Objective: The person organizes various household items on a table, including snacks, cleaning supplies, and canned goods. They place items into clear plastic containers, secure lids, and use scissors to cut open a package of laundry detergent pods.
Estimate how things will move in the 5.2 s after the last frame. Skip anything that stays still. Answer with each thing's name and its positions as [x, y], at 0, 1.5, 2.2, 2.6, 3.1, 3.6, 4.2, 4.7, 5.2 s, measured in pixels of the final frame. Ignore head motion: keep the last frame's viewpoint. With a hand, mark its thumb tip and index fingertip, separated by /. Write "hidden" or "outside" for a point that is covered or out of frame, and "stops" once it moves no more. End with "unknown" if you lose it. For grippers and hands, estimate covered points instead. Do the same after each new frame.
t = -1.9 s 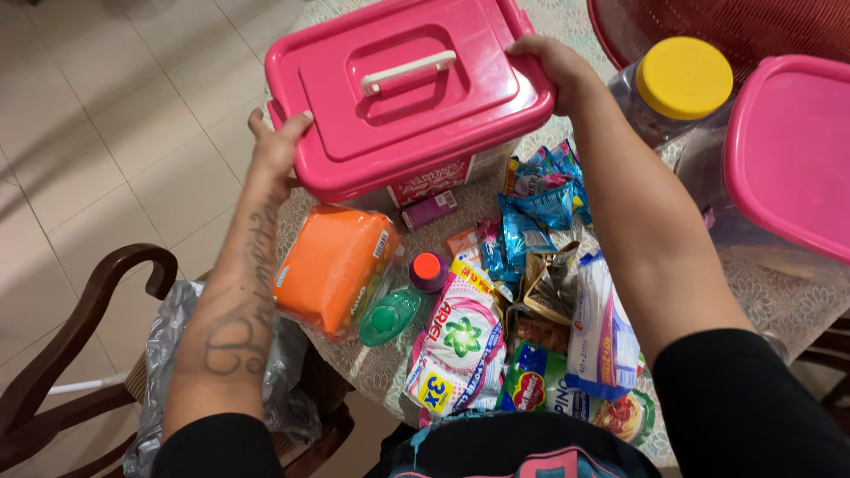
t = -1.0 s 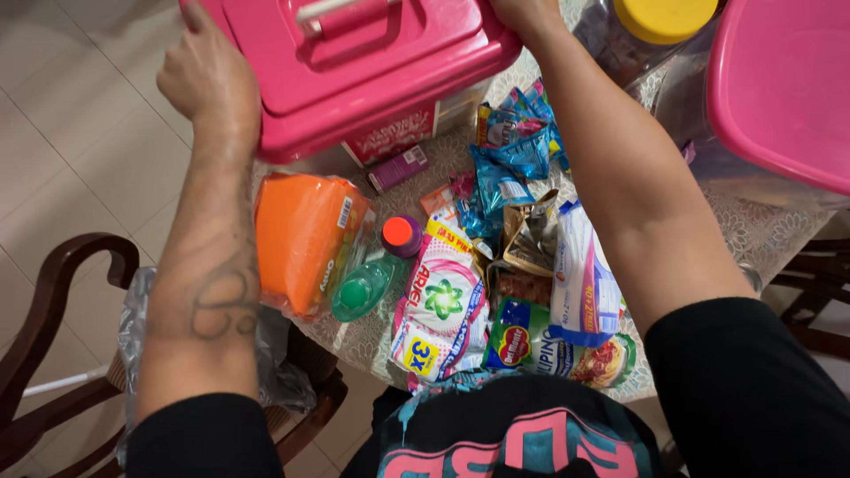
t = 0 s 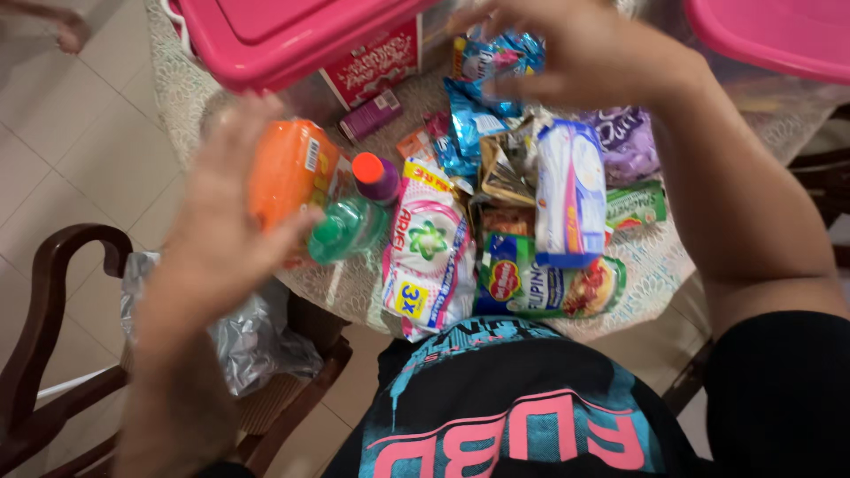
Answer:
strip of Ariel detergent sachets: [428, 250] [454, 255] [455, 301] [435, 300] [430, 293] [430, 294] [538, 244] [551, 201] [562, 223]
left hand: [313, 213]/[267, 105] [449, 281]/[430, 246] [437, 333]/[437, 321] [410, 334]/[421, 321] [394, 337]/[401, 316] [326, 363]/[334, 338] [375, 279]/[380, 259] [623, 221]/[638, 173] [453, 223]/[460, 209]

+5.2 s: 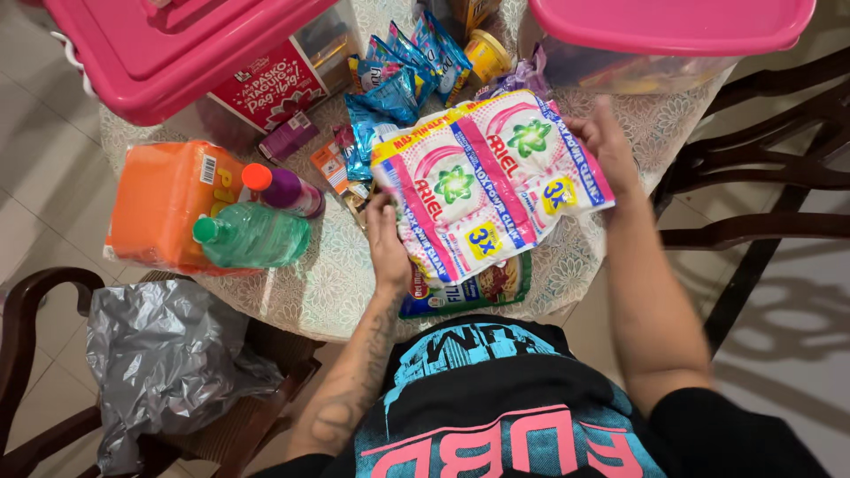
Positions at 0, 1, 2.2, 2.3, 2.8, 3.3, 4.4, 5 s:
strip of Ariel detergent sachets: [491, 183] [437, 154] [426, 222] [426, 221] [435, 212] [436, 204] [449, 197] [439, 205]
clear container with plain pink lid: [664, 33] [664, 33] [664, 33] [664, 33] [664, 33] outside outside outside
left hand: [389, 205]/[395, 192] [351, 202]/[300, 158] [360, 238]/[338, 217] [360, 239]/[327, 216] [482, 248]/[441, 207] [500, 241]/[458, 217] [519, 245]/[473, 212] [422, 254]/[416, 236]
right hand: [590, 108]/[555, 120] [534, 137]/[549, 55] [534, 183]/[540, 151] [549, 164]/[558, 130] [577, 89]/[585, 51] [667, 23]/[682, 3] [544, 109]/[525, 70] [536, 155]/[541, 114]

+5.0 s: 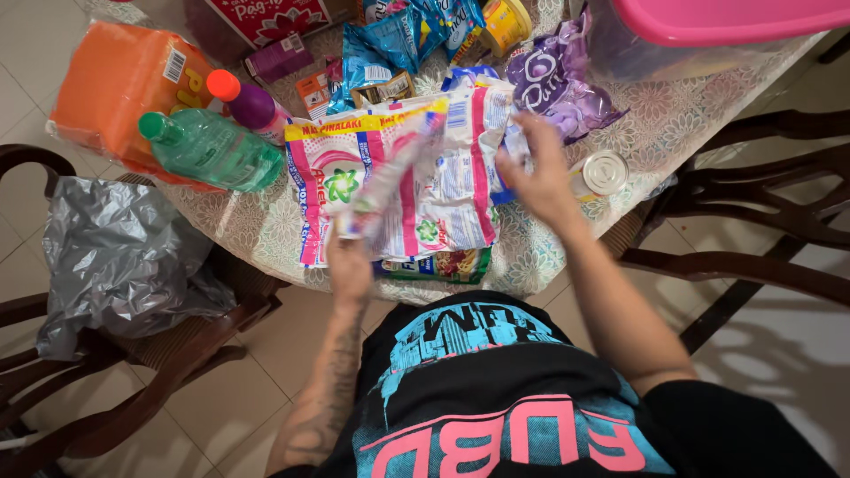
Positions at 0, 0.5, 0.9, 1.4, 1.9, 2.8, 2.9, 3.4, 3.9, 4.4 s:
strip of Ariel detergent sachets: [392, 179] [382, 179] [387, 190] [368, 178] [361, 193] [341, 209] stops
left hand: [361, 223]/[362, 204] [436, 255]/[457, 216] [356, 230]/[311, 187] [297, 240]/[287, 222] [269, 251]/[249, 220] outside outside outside outside outside
right hand: [501, 157]/[518, 117] [461, 177]/[472, 142] [452, 197]/[476, 152] [372, 236]/[358, 173] [350, 223]/[326, 197] outside outside outside outside outside

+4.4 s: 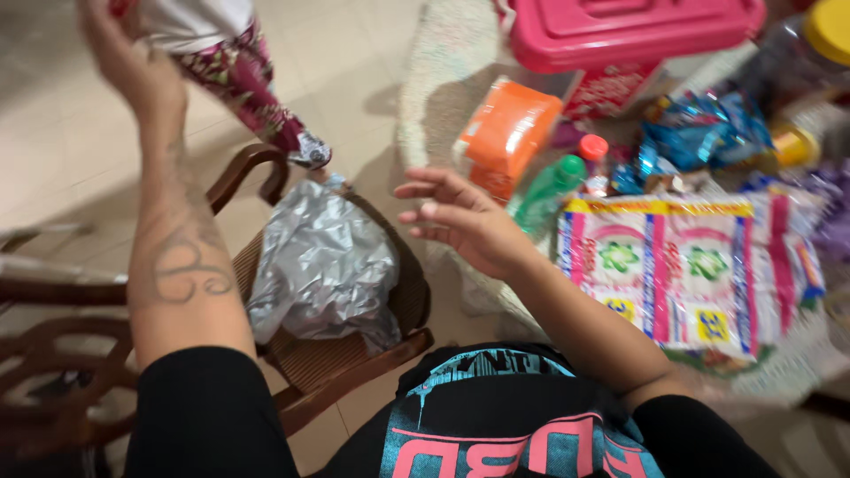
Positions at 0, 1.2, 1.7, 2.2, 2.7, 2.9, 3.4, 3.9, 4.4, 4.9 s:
strip of Ariel detergent sachets: [671, 272] [671, 272] [672, 281] [614, 278] [600, 279] [604, 281] [608, 285] [614, 286] stops
red-handled scissors: [120, 8] [729, 403] [743, 432] [616, 420] [585, 423] [580, 412] [589, 409] [593, 399] [595, 389] [597, 374]
left hand: [151, 41]/outside [738, 387]/[750, 386] [678, 326]/[683, 286] [563, 345]/[563, 342] [576, 343]/[573, 336] [579, 345]/[576, 338] [578, 350]/[575, 344] [582, 352]/[580, 347] stops
right hand: [431, 211]/[411, 177] [721, 419]/[721, 393] [714, 443]/[707, 425] [601, 439]/[604, 424] [575, 443]/[580, 435] [574, 435]/[577, 430] [586, 430]/[580, 428] [587, 421]/[582, 422] [590, 407]/[585, 411] [591, 394]/[586, 397]

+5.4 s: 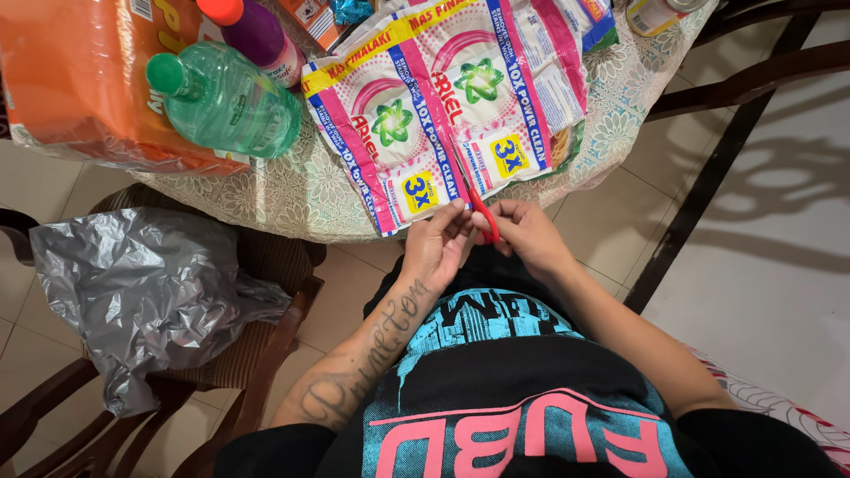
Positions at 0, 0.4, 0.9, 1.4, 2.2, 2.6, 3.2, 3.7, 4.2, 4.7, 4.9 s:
strip of Ariel detergent sachets: [444, 106] [446, 109] [449, 110] [452, 106] [451, 103] [450, 103] [458, 105] [478, 88] [485, 85] [491, 78] [491, 78]
red-handled scissors: [475, 198] [473, 193] [471, 181] [472, 163] [465, 145] [463, 147] [461, 122] [475, 89] [476, 80] stops
left hand: [453, 204]/[456, 203] [454, 206]/[458, 203] [459, 208]/[466, 204] [462, 208]/[464, 203] [457, 205]/[458, 201] [456, 205]/[456, 201] [457, 210]/[457, 205] [476, 202]/[473, 197] [484, 200]/[482, 195] [479, 219]/[484, 237] [425, 36]/[406, 11]
right hand: [479, 221]/[482, 228] [475, 210]/[482, 222] [472, 195]/[484, 211] [473, 181]/[482, 199] [470, 155]/[475, 180] [463, 163]/[476, 184] [461, 136]/[470, 159] [481, 108]/[491, 128] [485, 99]/[490, 114] [479, 89]/[493, 109] [475, 94]/[489, 113]

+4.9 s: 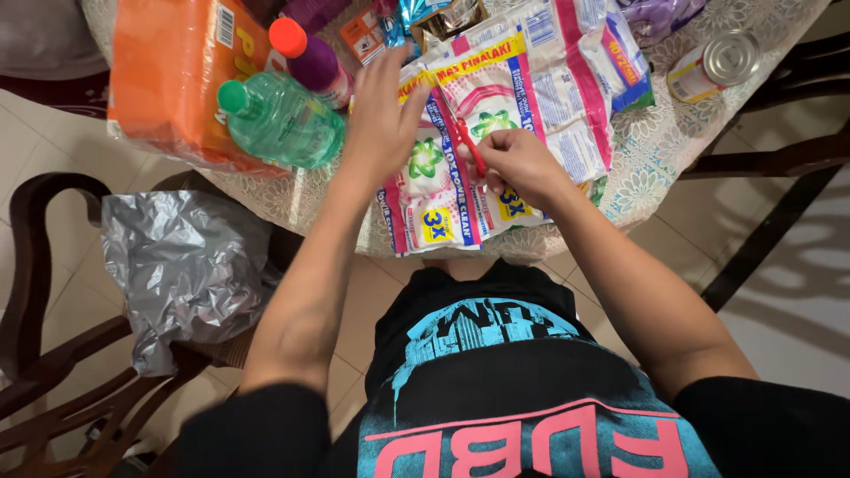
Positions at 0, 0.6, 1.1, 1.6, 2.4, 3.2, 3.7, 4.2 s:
strip of Ariel detergent sachets: [478, 135] [482, 132] [481, 134] [484, 136] [448, 122] stops
red-handled scissors: [465, 134] [463, 130] [454, 125] [450, 112] [544, 203] outside outside outside
single Ariel detergent sachet: hidden hidden hidden hidden [493, 136] outside [718, 2] outside
left hand: [418, 94]/[405, 69] [418, 76]/[423, 67] [419, 87]/[418, 64] [423, 90]/[407, 49] [477, 69]/[483, 48] outside outside outside
right hand: [464, 149]/[477, 167] [467, 153]/[479, 167] [458, 147]/[470, 161] [452, 134]/[469, 146] [522, 208]/[558, 181] outside outside outside

